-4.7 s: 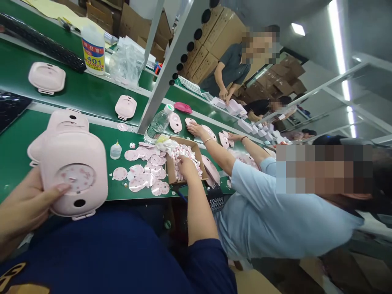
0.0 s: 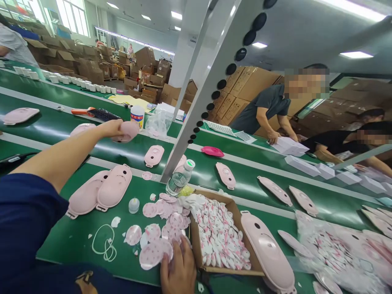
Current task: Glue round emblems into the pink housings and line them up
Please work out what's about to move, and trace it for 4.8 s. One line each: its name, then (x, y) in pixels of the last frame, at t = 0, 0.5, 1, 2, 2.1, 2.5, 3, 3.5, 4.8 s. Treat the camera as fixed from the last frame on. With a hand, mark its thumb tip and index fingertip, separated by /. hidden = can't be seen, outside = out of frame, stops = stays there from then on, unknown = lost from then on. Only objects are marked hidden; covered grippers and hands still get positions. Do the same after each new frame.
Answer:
pink oval housing: (127, 131) (66, 218) (73, 251) (95, 268) (99, 267) (106, 266) (74, 237) (87, 235) (113, 257)
small glue squeeze bottle: (134, 205) (134, 205) (134, 205) hidden hidden hidden (138, 204) outside outside
round pink patterned disc: hidden hidden hidden (91, 283) (93, 284) outside (74, 238) (72, 267) hidden
left hand: (132, 136)/(128, 129) (65, 196)/(79, 194) (65, 239)/(81, 228) (77, 292)/(103, 240) outside/(104, 247) outside/(100, 245) (60, 245)/(71, 204) (62, 273)/(73, 225) outside/(46, 285)
right hand: (169, 252)/(172, 239) (154, 264)/(151, 252) (148, 259)/(144, 253) outside/(79, 283) outside/(86, 281) outside/(96, 286) (130, 212)/(143, 198) outside/(110, 278) outside

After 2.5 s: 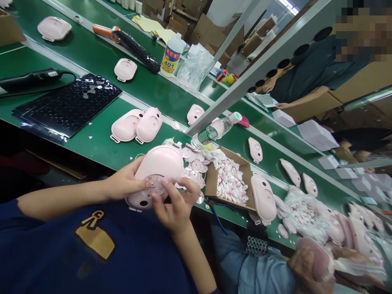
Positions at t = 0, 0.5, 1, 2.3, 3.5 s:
pink oval housing: (154, 176) (133, 150) (136, 152) (150, 169) (126, 149)
small glue squeeze bottle: hidden (167, 145) (166, 190) (169, 215) (189, 175)
round pink patterned disc: (156, 186) (135, 150) (137, 167) hidden (126, 150)
left hand: (151, 182)/(153, 160) (132, 149)/(126, 125) (132, 169)/(131, 141) (137, 180)/(152, 160) (126, 147)/(126, 126)
right hand: (160, 191)/(164, 179) (161, 149)/(172, 141) (164, 196)/(169, 179) (172, 223)/(169, 196) (183, 177)/(189, 166)

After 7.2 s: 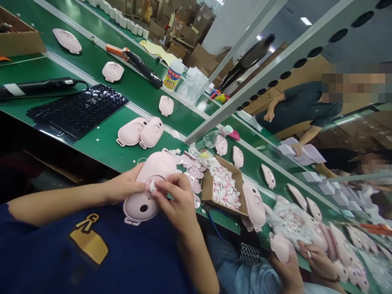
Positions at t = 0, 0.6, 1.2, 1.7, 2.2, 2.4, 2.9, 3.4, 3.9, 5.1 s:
pink oval housing: (150, 185) (155, 183) (161, 178) (162, 178) (130, 139) (122, 112) (155, 105) (171, 101) stops
pink oval housing: (166, 105) (166, 105) (166, 105) (166, 105) (166, 105) (166, 105) (166, 105) (204, 105) (167, 81) (156, 166)
round pink patterned disc: (155, 185) (157, 185) (158, 188) (158, 187) (127, 138) (119, 114) hidden hidden hidden hidden
small white cat emblem: (153, 186) (155, 184) (157, 186) (157, 185) (126, 137) (119, 114) hidden hidden hidden hidden
left hand: (155, 186)/(157, 166) (157, 187)/(158, 162) (162, 190)/(159, 168) (164, 189)/(160, 167) (136, 143)/(128, 129) (130, 118)/(119, 101) unknown
right hand: (155, 190)/(154, 184) (162, 194)/(186, 169) (163, 191)/(178, 170) (163, 191)/(179, 169) (180, 200)/(188, 180) (189, 195)/(196, 185) (187, 191)/(191, 183) (186, 191)/(189, 183) (187, 182)/(187, 176) (155, 185)/(150, 174)

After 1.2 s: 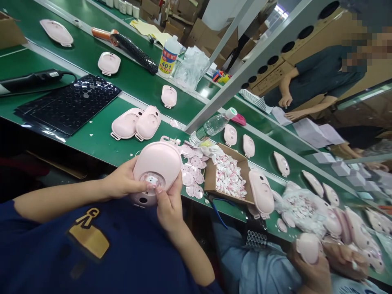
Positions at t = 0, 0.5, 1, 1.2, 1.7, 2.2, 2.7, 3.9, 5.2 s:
pink oval housing: (156, 171) (156, 171) (116, 131) (104, 101) (145, 91) (165, 87) stops
pink oval housing: (169, 96) (169, 96) (169, 96) (169, 96) (169, 96) (197, 89) (161, 55) (151, 159) (155, 162)
round pink patterned disc: (153, 182) (153, 181) (113, 131) (103, 105) hidden hidden hidden hidden hidden
round pink patterned disc: hidden hidden hidden hidden hidden hidden hidden (150, 162) (157, 166)
small white cat emblem: (152, 180) (152, 178) (112, 129) (102, 104) hidden hidden hidden hidden hidden
left hand: (156, 184)/(154, 160) (158, 183)/(155, 159) (123, 136)/(115, 121) (115, 107)/(102, 89) unknown
right hand: (158, 185)/(174, 162) (158, 185)/(175, 160) (178, 193)/(186, 172) (189, 186)/(197, 176) (189, 182)/(192, 174) (188, 182)/(190, 174) (187, 174)/(186, 167) (149, 179)/(143, 168) (164, 169)/(189, 148)

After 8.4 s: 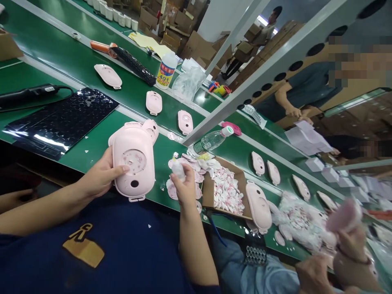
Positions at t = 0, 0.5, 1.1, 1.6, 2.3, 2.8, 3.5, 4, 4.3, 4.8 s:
pink oval housing: (133, 161) (130, 159) (140, 166) (139, 168) (149, 183) (150, 186) (143, 181) (145, 180) (146, 179) (154, 181)
small glue squeeze bottle: (178, 168) (165, 161) (165, 161) (165, 161) hidden hidden hidden hidden hidden hidden
round pink patterned disc: (134, 161) (130, 159) (140, 167) (140, 169) (151, 185) (151, 190) (144, 182) (147, 179) (149, 177) (158, 182)
small white cat emblem: hidden hidden hidden hidden hidden hidden hidden hidden (215, 166) (155, 183)
left hand: (131, 165)/(125, 143) (129, 162)/(123, 141) (139, 169)/(136, 147) (139, 170)/(137, 148) (148, 184)/(148, 159) (144, 191)/(153, 163) (142, 179)/(142, 157) unknown
right hand: (173, 173)/(180, 166) (171, 168)/(173, 159) (189, 168)/(185, 166) (186, 178)/(182, 170) (180, 192)/(172, 189) (159, 208)/(148, 197) (199, 178)/(193, 173) (219, 173)/(222, 172) (212, 171)/(210, 166) (158, 188)/(157, 181)

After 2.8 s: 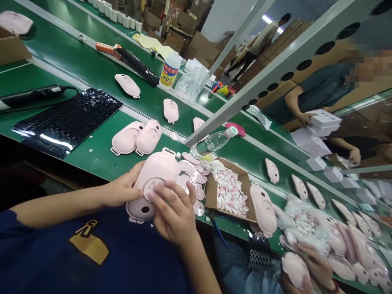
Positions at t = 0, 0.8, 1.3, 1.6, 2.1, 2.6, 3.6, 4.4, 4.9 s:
pink oval housing: (153, 185) (146, 180) (148, 179) (149, 179) (156, 180) (153, 182) (157, 186) (159, 188) (160, 189)
round pink patterned disc: (154, 189) (147, 182) (150, 179) (151, 177) (160, 182) (158, 183) (159, 190) (159, 195) (159, 196)
small white cat emblem: hidden hidden hidden (218, 166) (158, 182) (156, 184) (158, 189) (158, 194) (158, 195)
left hand: (147, 190)/(155, 162) (145, 178)/(145, 157) unknown
right hand: (162, 207)/(150, 196) (201, 179)/(196, 173) (222, 174)/(226, 172) (215, 171)/(213, 167) (161, 187)/(160, 180) (160, 190)/(157, 181) (164, 195)/(187, 168) (161, 200)/(188, 171) (161, 201)/(188, 174)

